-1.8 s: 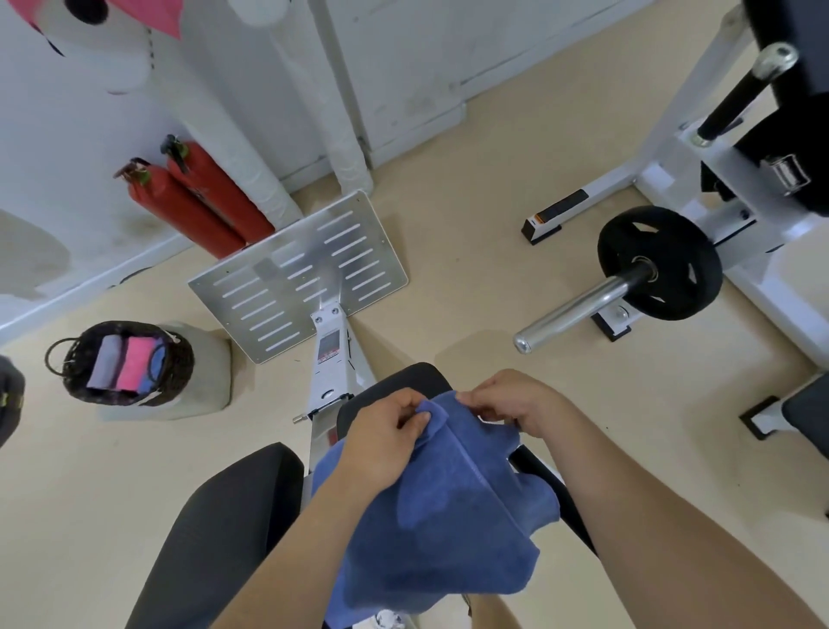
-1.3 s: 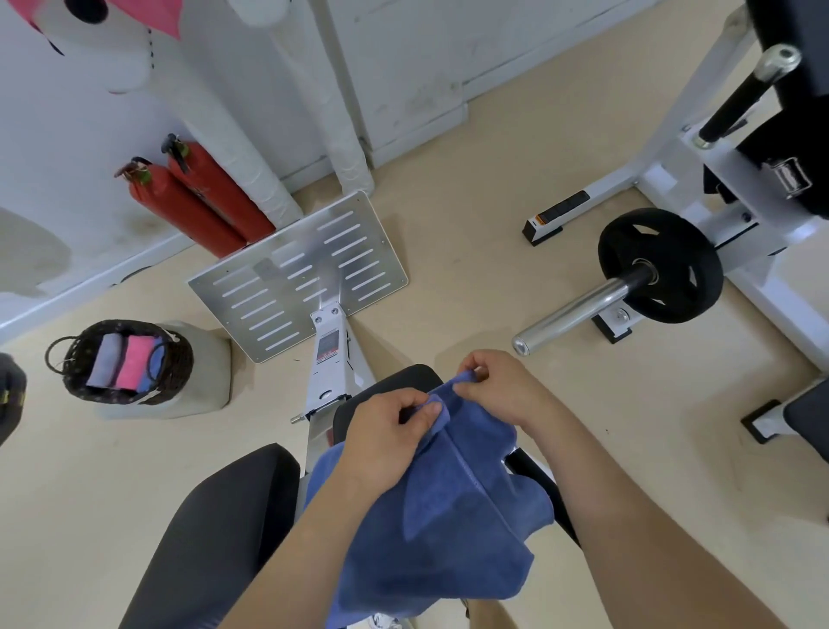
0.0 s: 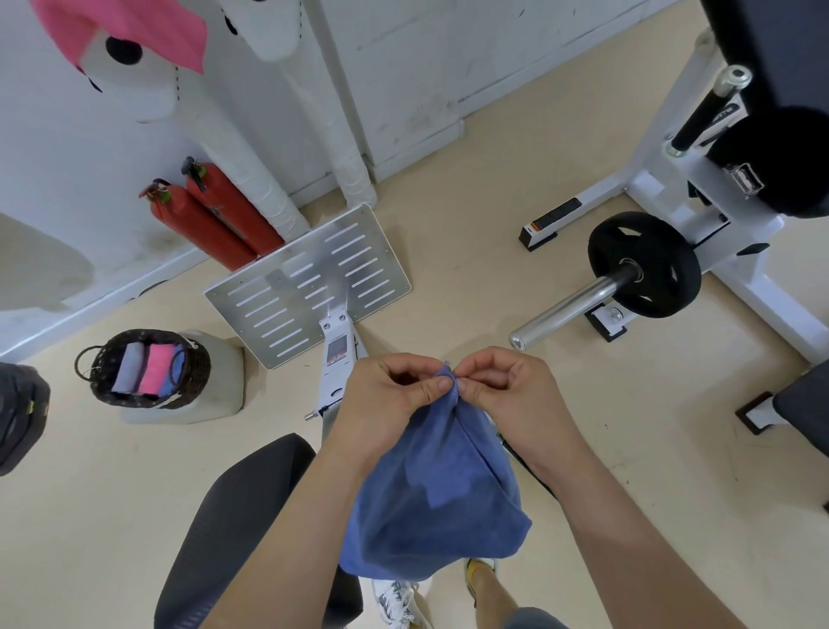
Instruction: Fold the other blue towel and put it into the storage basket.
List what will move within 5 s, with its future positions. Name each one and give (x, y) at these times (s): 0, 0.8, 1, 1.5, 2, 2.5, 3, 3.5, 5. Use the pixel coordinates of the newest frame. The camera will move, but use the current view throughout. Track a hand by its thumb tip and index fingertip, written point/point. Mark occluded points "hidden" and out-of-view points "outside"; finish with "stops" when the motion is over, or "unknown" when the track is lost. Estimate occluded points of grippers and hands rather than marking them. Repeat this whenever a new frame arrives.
blue towel: (434, 493) (434, 502) (422, 487) outside outside (368, 538) (356, 521) (412, 470) (406, 463)
left hand: (448, 380)/(451, 372) (415, 459)/(386, 461) (323, 514)/(292, 505) outside outside (352, 437)/(365, 424) (344, 390)/(342, 393) (408, 335)/(407, 333) (293, 408)/(297, 404)
right hand: (454, 382)/(454, 378) (473, 357)/(465, 361) (508, 316)/(503, 322) outside outside (527, 518)/(525, 511) (487, 528)/(482, 535) (517, 497)/(522, 498) (436, 362)/(424, 365)

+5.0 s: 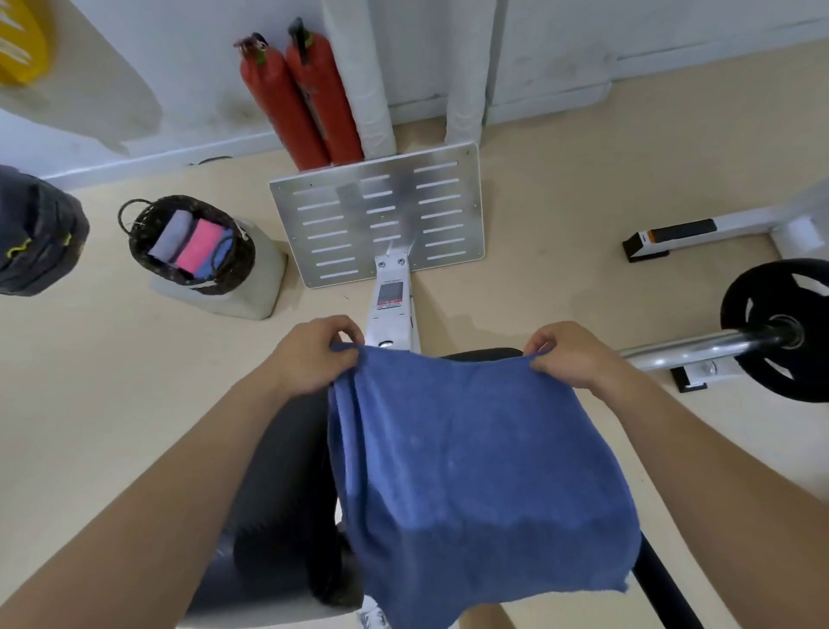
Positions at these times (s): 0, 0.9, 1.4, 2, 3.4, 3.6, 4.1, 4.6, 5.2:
blue towel: (473, 473) (372, 158) (432, 542) outside (484, 520) (493, 493) (499, 492) (488, 501) (476, 491)
left hand: (357, 357)/(361, 353) (118, 253)/(133, 206) (237, 624)/outside outside (540, 433)/(537, 432) (537, 408)/(544, 410) (554, 408)/(552, 410) (535, 417)/(576, 441) (521, 423)/(551, 425)
right hand: (540, 364)/(525, 362) (677, 197)/(693, 145) (643, 618)/(625, 625) outside (560, 471)/(582, 426) (562, 467)/(579, 420) (572, 467)/(602, 438) (576, 469)/(593, 468) (569, 475)/(580, 484)

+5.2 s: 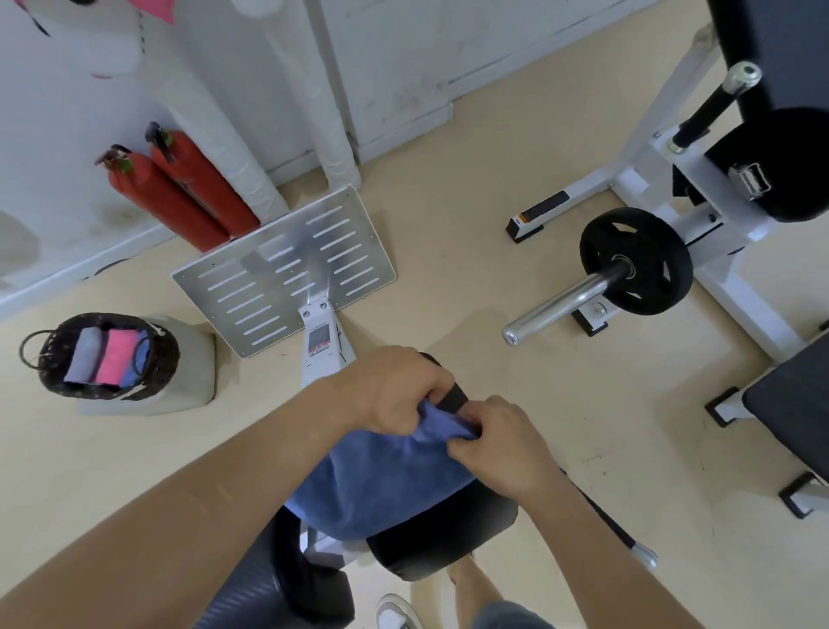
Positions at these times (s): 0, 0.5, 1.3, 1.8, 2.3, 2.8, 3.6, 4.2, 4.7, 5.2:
blue towel: (386, 473) (276, 274) (410, 454) (408, 468) (426, 499) (433, 521) (426, 477) (432, 485) (433, 475) (432, 477)
left hand: (405, 410)/(422, 403) (224, 251)/(234, 232) (403, 556)/(409, 553) (420, 573)/(428, 545) (460, 621)/(444, 613) (396, 522)/(412, 515) (370, 423)/(371, 433) (408, 429)/(403, 430) (406, 414)/(393, 433) (397, 432)/(390, 422)
right hand: (454, 434)/(463, 438) (345, 223)/(310, 219) (505, 503)/(486, 502) (503, 522)/(458, 493) (565, 593)/(512, 569) (471, 471)/(477, 470) (456, 394)/(443, 380) (432, 413)/(414, 394) (440, 398)/(426, 400) (439, 400)/(431, 404)

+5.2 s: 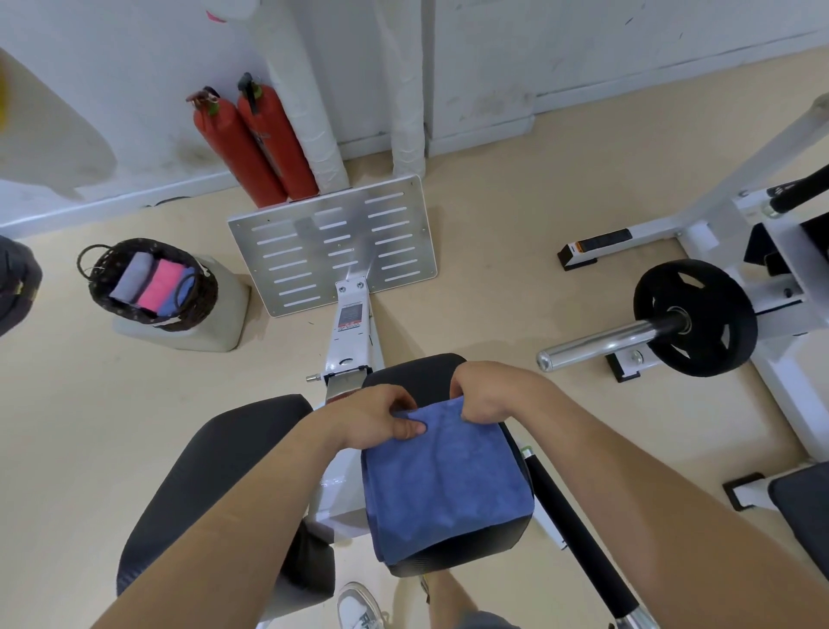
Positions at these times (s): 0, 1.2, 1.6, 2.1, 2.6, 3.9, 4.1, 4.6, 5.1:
blue towel: (447, 480) (424, 432) (428, 438) (427, 423) (439, 414) outside outside hidden hidden
left hand: (424, 426)/(417, 415) (416, 504)/(425, 483) (413, 469)/(401, 456) (410, 407)/(409, 407) (409, 429)/(426, 410) outside unknown
right hand: (471, 406)/(460, 408) (479, 524)/(450, 464) (468, 467)/(456, 461) (460, 392)/(462, 403) (452, 397)/(449, 387) outside unknown

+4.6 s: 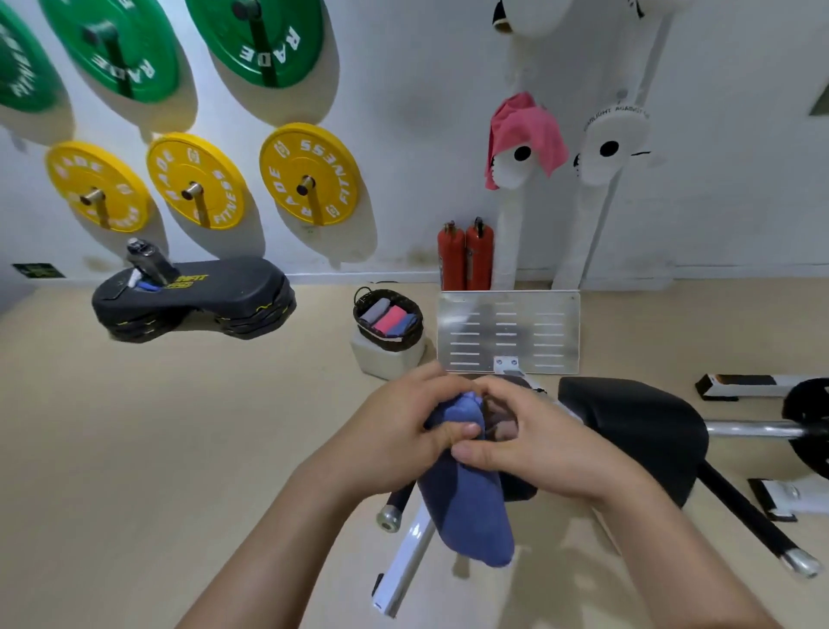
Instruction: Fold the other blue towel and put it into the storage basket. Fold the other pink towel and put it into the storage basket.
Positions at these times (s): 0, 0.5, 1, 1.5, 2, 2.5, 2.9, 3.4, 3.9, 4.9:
blue towel: (466, 482) (221, 389) (183, 326) (261, 263) (342, 266) (380, 309) (383, 305) (384, 309) (384, 307) (378, 305)
left hand: (480, 423)/(488, 399) (209, 408)/(224, 382) (145, 346)/(147, 334) (259, 262)/(268, 248) (338, 265)/(342, 253) (375, 310)/(383, 298) (370, 320)/(383, 309) (373, 320)/(389, 307) (380, 309)/(390, 305) (371, 174)/(377, 173)
right hand: (451, 446)/(443, 394) (232, 362)/(247, 348) (199, 317)/(197, 304) (274, 257)/(274, 249) (352, 262)/(354, 262) (388, 305)/(392, 301) (389, 302)/(394, 297) (370, 325)/(385, 308) (370, 317)/(383, 306) (387, 191)/(384, 182)

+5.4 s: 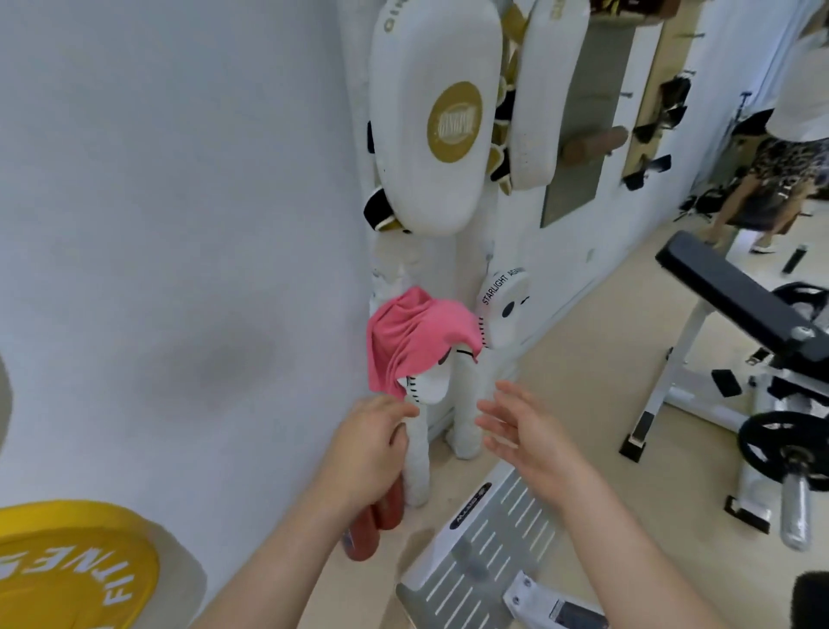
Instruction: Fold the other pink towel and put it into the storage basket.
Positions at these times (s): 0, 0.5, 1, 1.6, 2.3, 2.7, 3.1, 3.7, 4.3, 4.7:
pink towel: (417, 335) (417, 335) (427, 328) (432, 346) outside outside outside hidden outside outside
left hand: (395, 425)/(415, 409) (462, 367)/(474, 336) (442, 281)/(444, 281) (432, 302)/(439, 300) (790, 572)/(772, 616) outside unknown
right hand: (490, 397)/(490, 385) (484, 328)/(481, 338) (462, 299)/(440, 290) (492, 275)/(487, 269) outside/(817, 559) outside unknown

